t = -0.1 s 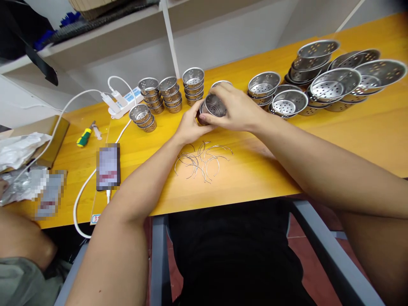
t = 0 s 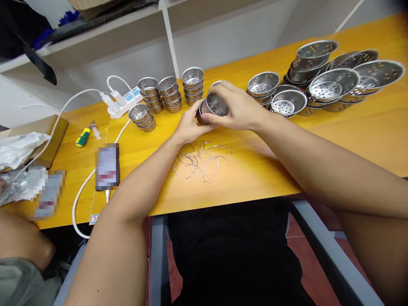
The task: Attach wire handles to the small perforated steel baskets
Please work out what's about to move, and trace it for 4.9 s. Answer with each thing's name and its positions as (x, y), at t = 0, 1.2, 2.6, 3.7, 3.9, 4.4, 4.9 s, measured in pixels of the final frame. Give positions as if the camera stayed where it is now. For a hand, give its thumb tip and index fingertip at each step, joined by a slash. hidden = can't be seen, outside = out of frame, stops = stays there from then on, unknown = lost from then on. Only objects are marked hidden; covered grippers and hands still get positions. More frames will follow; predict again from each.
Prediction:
small perforated steel basket: (216, 105) (192, 103) (201, 109) (203, 111) (202, 111) (202, 111) (199, 107)
small perforated steel basket: (206, 113) (218, 123) stops
curved wire handle: hidden (200, 155) (212, 101) (210, 110) (209, 111) (209, 111) (209, 104)
left hand: (215, 126)/(211, 100) (201, 110)/(189, 94) (212, 122)/(201, 97) (211, 125)/(206, 101) (213, 122)/(205, 99) (213, 123)/(204, 99) (212, 116)/(199, 91)
right hand: (200, 118)/(201, 97) (201, 168)/(195, 158) (207, 105)/(209, 104) (209, 118)/(212, 112) (207, 119)/(213, 112) (206, 120)/(211, 114) (204, 119)/(206, 108)

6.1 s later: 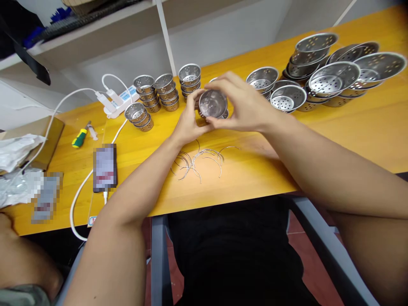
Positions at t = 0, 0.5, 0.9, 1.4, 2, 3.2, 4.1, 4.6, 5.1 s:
small perforated steel basket: (212, 105) (309, 60) (303, 65) (304, 54) (307, 52) stops
small perforated steel basket: (215, 121) (215, 121) (215, 121) (213, 116) (197, 106) (192, 102) (195, 107) (197, 105) (196, 108)
curved wire handle: hidden hidden hidden hidden (229, 149) (191, 148) (221, 85) (216, 89) (212, 91)
left hand: (215, 128)/(204, 90) (210, 121)/(203, 95) (212, 122)/(205, 97) (211, 130)/(206, 123) (205, 114)/(189, 93) (204, 107)/(186, 89) (208, 115)/(196, 94) (211, 114)/(197, 90) (211, 118)/(198, 97)
right hand: (205, 124)/(199, 91) (290, 79)/(307, 49) (292, 55)/(289, 81) (284, 77)/(296, 53) (240, 161)/(236, 155) (195, 149)/(194, 153) (216, 84)/(221, 91) (212, 89)/(219, 93) (213, 94)/(213, 93)

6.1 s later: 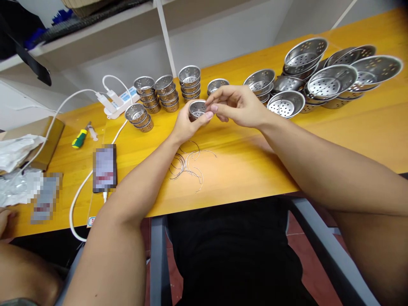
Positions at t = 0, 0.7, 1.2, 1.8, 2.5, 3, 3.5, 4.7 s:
small perforated steel basket: (199, 110) (202, 111) (200, 109) (197, 107) (200, 107) (208, 108) (305, 32) (291, 97)
left hand: (208, 119)/(205, 104) (213, 122)/(206, 102) (211, 119)/(203, 98) (208, 117)/(197, 93) (211, 117)/(200, 90) (212, 127)/(202, 91) (207, 121)/(200, 96) (207, 122)/(204, 101)
right hand: (207, 111)/(209, 107) (207, 119)/(212, 113) (202, 118)/(206, 105) (202, 115)/(200, 112) (202, 115)/(196, 115) (201, 127)/(198, 90) (282, 60)/(312, 7) (271, 113)/(281, 81)

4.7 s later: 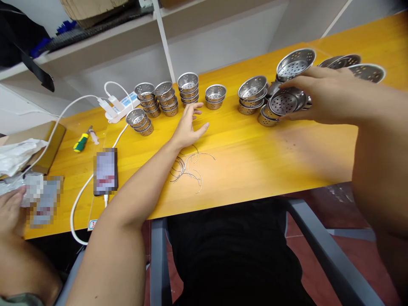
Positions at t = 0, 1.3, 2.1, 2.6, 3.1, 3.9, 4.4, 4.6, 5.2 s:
small perforated steel basket: (215, 94) (211, 103) (201, 105) (207, 92) (191, 101) (187, 101) (189, 102) (190, 103) (189, 105)
small perforated steel basket: (214, 104) (210, 113) (199, 115) (197, 115) (200, 117) stops
curved wire handle: hidden hidden hidden hidden hidden hidden (189, 152) (190, 145) (191, 142)
left hand: (206, 125)/(203, 106) (207, 123)/(200, 102) (206, 123)/(197, 97) (204, 125)/(193, 100) (199, 115)/(188, 98) (193, 110)/(185, 99) (198, 115)/(183, 94) (199, 117)/(185, 95) (198, 117)/(186, 95)
right hand: (267, 117)/(275, 87) (205, 109)/(209, 112) (202, 115)/(205, 116) (207, 109)/(208, 106) (205, 128)/(195, 125) (189, 166)/(186, 167) (191, 154)/(194, 158) (194, 149)/(195, 152) (195, 147)/(195, 150)

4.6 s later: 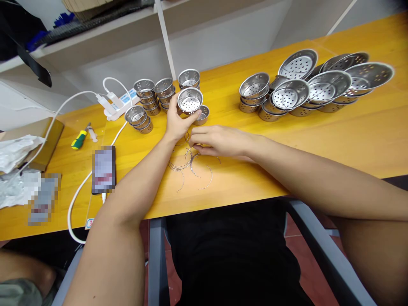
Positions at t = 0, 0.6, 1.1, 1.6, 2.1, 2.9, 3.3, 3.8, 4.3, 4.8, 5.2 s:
small perforated steel basket: (190, 101) (189, 103) (189, 105) (199, 110) (202, 112) (199, 110) (199, 110) (196, 109) (196, 108) (199, 110) (218, 99)
curved wire handle: (190, 144) (191, 140) (194, 130) (209, 102) (210, 104) (207, 110) (206, 111) (207, 104) (204, 106) hidden hidden
left hand: (199, 115)/(185, 92) (199, 115)/(186, 93) (201, 116)/(186, 92) (211, 129)/(197, 96) (213, 130)/(200, 96) (209, 125)/(200, 97) (211, 120)/(202, 96) (209, 119)/(195, 95) (207, 120)/(194, 94) (208, 124)/(198, 91) (207, 123)/(197, 96)
right hand: (194, 148)/(195, 151) (195, 146)/(195, 149) (198, 130)/(196, 132) (200, 106)/(206, 106) (200, 105)/(207, 105) (205, 119)/(209, 110) (204, 120)/(209, 111) (205, 114)/(205, 104) (202, 123)/(199, 116) (200, 130)/(194, 106) (206, 123)/(209, 91)

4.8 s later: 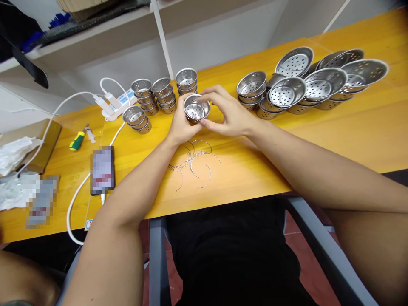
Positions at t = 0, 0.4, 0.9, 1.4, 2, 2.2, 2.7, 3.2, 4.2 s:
small perforated steel basket: (196, 109) (216, 98) (222, 118) (230, 107) (232, 101) (230, 97) (229, 94) stops
small perforated steel basket: hidden (196, 114) (195, 113) (191, 111) (191, 112) (192, 111) (199, 116) (186, 106) (190, 107)
left hand: (206, 123)/(195, 90) (205, 122)/(195, 95) (197, 124)/(189, 102) (193, 122)/(184, 102) (193, 122)/(185, 102) (194, 122)/(184, 99) (201, 127)/(197, 102) (197, 112)/(182, 94) (202, 116)/(187, 96)
right hand: (198, 129)/(192, 105) (204, 122)/(206, 90) (217, 128)/(211, 115) (205, 132)/(202, 130) (209, 126)/(213, 119) (209, 124)/(214, 117) (204, 124)/(190, 110) (201, 168)/(184, 146) (197, 147)/(200, 150)

